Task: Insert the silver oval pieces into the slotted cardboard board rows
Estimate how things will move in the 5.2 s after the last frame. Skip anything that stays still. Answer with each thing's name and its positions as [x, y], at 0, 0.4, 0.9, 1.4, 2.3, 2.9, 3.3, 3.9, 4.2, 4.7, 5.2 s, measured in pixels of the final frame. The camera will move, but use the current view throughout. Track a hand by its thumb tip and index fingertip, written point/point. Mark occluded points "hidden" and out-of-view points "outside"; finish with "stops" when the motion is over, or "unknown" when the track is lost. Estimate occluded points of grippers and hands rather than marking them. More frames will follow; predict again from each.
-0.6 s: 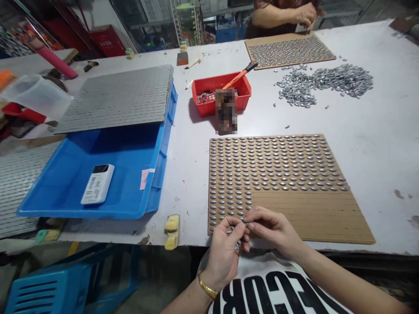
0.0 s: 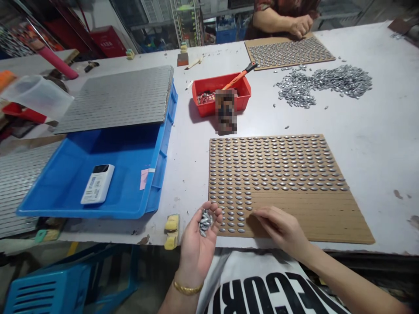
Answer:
handful of silver oval pieces: [206, 222] [227, 233] [230, 234] [236, 239] [240, 255] [239, 252] [215, 247] [232, 255] [239, 254] [235, 254] [247, 263]
silver oval piece: hidden hidden hidden [247, 231] [249, 219] stops
silver oval piece: hidden hidden hidden hidden hidden [241, 235] [256, 226] [250, 224] [250, 223] [251, 226] [251, 226]
left hand: [202, 211]/[207, 205] [227, 223]/[228, 218] [237, 228]/[236, 225] [248, 234]/[245, 232] [240, 241]/[242, 239] [238, 232]/[243, 227] [217, 236]/[221, 229] [237, 248]/[238, 243] [240, 248]/[241, 240] [246, 249]/[243, 247] [255, 264]/[257, 247]
right hand: [263, 219]/[254, 216] [257, 220]/[247, 216] [256, 219]/[246, 216] [261, 241]/[249, 236] [257, 227]/[248, 223] [254, 245]/[243, 244] [271, 236]/[259, 229] [259, 228]/[253, 230] [258, 227]/[257, 234] [257, 255]/[251, 251] [263, 251]/[251, 246]

